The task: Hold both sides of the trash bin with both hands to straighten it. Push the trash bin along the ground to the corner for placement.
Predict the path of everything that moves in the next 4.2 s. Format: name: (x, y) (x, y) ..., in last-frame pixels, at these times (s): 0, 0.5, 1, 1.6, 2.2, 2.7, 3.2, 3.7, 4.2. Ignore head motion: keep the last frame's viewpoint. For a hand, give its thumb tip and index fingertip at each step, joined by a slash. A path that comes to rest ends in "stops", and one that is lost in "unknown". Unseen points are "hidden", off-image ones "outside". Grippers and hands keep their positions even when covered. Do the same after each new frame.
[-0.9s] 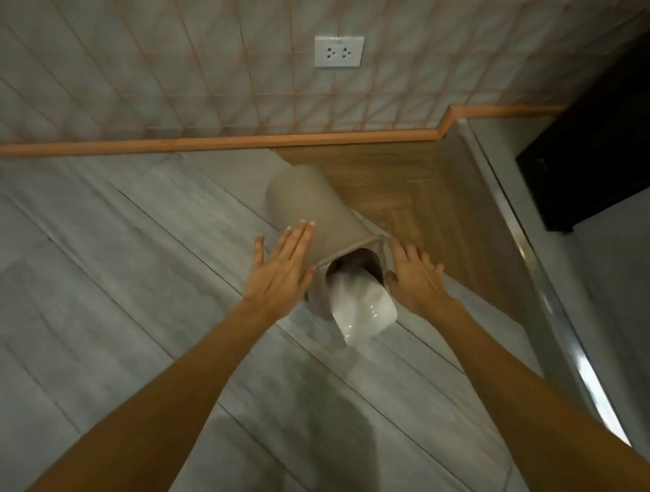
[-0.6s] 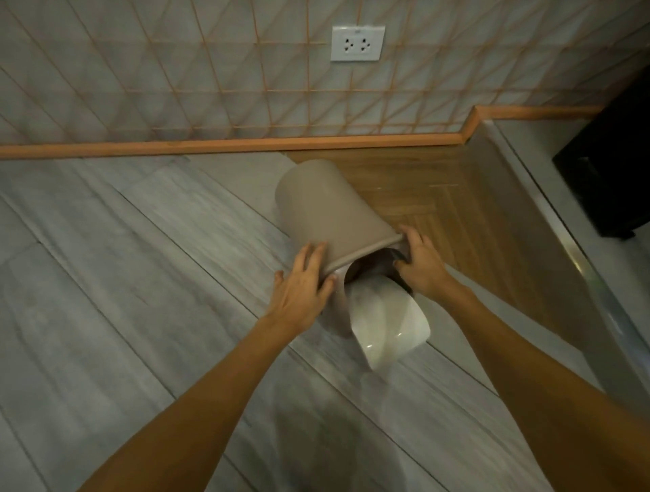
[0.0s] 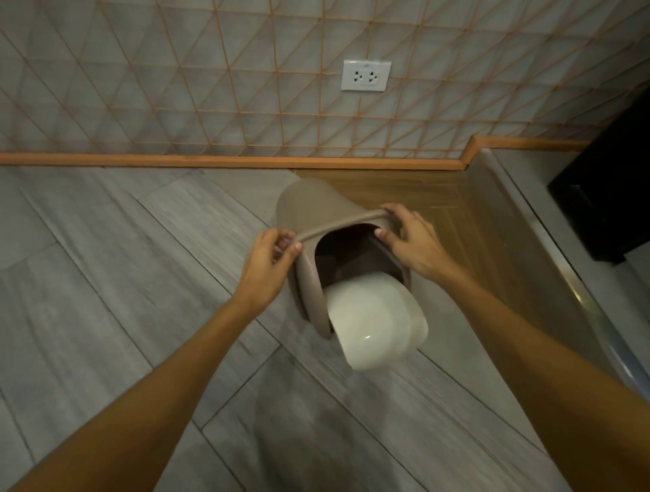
taupe trash bin with white swing lid: (342, 262) (310, 258) (299, 247) (287, 236) (279, 229) (284, 229) (277, 222) (246, 168) (233, 132)
left hand: (298, 242)/(295, 237) (271, 189)/(264, 173) (273, 204)/(259, 174) (258, 151)/(248, 161) (224, 174)/(222, 172) (227, 239)/(205, 227) (224, 235)/(199, 216) (199, 174)/(182, 159) (193, 130)/(179, 118)
right hand: (378, 230)/(380, 206) (361, 206)/(363, 211) (353, 195)/(355, 207) (310, 199)/(334, 174) (347, 190)/(358, 173) (350, 216)/(349, 187) (325, 224)/(330, 206) (282, 171)/(293, 156) (268, 132)/(276, 120)

